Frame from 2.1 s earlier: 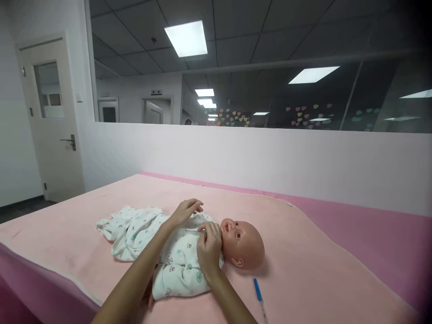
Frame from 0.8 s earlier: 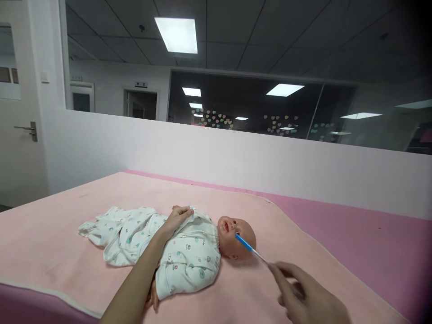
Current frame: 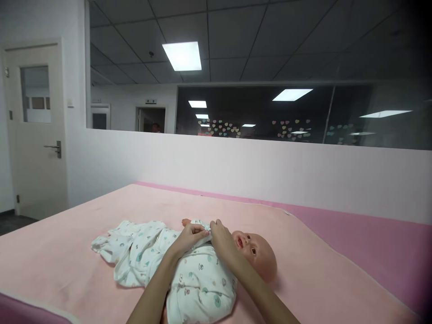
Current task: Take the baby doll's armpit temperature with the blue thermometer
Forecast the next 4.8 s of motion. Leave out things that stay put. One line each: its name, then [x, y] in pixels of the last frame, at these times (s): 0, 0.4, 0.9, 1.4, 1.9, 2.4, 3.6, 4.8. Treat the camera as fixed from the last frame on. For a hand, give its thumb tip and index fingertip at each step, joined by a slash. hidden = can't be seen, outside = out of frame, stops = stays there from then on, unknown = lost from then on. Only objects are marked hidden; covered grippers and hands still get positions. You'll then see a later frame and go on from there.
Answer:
baby doll in white patterned onesie: [192, 266] [189, 262] [185, 265] [186, 265] [183, 263] [183, 263] [184, 266] [185, 266]
left hand: [210, 230]/[207, 238] [203, 222]/[205, 231] [203, 227]/[200, 224] [203, 227]/[193, 230] stops
right hand: [216, 233]/[210, 232] [216, 235]/[209, 235] [214, 240]/[207, 237] [224, 261]/[215, 256] [268, 224]/[265, 220] [264, 227]/[265, 219] [254, 237]/[244, 238] [254, 240]/[244, 241]

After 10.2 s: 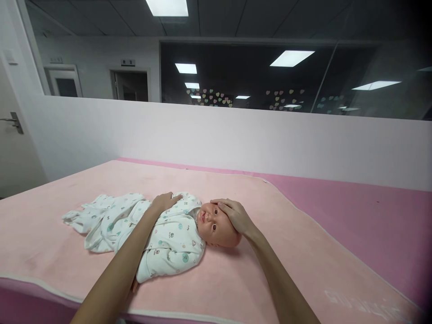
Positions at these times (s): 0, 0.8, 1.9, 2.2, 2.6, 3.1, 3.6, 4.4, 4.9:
right hand: [220, 202]/[210, 202] [225, 202]/[216, 200] [224, 198]/[221, 205] [229, 196]/[226, 198] [229, 198]/[224, 195] [224, 198]/[221, 194] [226, 196]/[224, 193] [226, 196]/[220, 199] [227, 196]/[224, 195]

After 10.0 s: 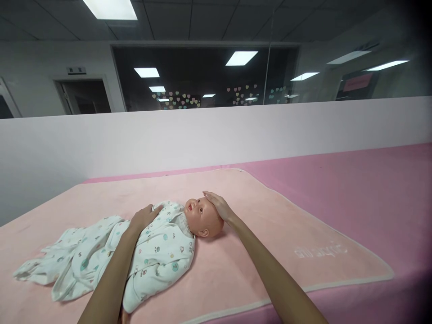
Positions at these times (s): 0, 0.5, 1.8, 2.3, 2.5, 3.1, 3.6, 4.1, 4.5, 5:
baby doll in white patterned onesie: [146, 248] [147, 246] [147, 245] [145, 237] [146, 235] [143, 244] [138, 247] [142, 244] stops
left hand: [162, 206]/[155, 214] [162, 206]/[155, 215] [164, 200]/[161, 208] [167, 198]/[163, 207] [167, 199]/[163, 207] [161, 203]/[157, 208] stops
right hand: [207, 195]/[202, 192] [207, 193]/[210, 199] [206, 195]/[204, 197] [209, 199]/[202, 196] [210, 200]/[200, 198] [208, 200]/[199, 199] [196, 193]/[196, 202] [185, 201]/[186, 206] [186, 197]/[182, 195] [185, 203]/[191, 210]

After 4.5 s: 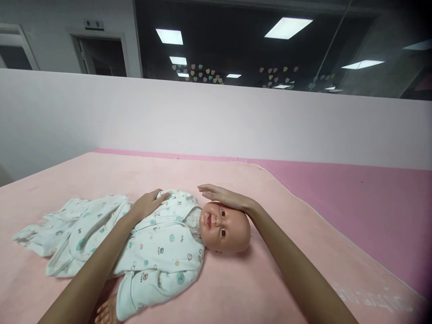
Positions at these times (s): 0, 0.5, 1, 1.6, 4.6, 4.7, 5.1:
right hand: [204, 195]/[197, 189] [202, 202]/[207, 211] [204, 200]/[219, 209] [203, 200]/[219, 212] unknown

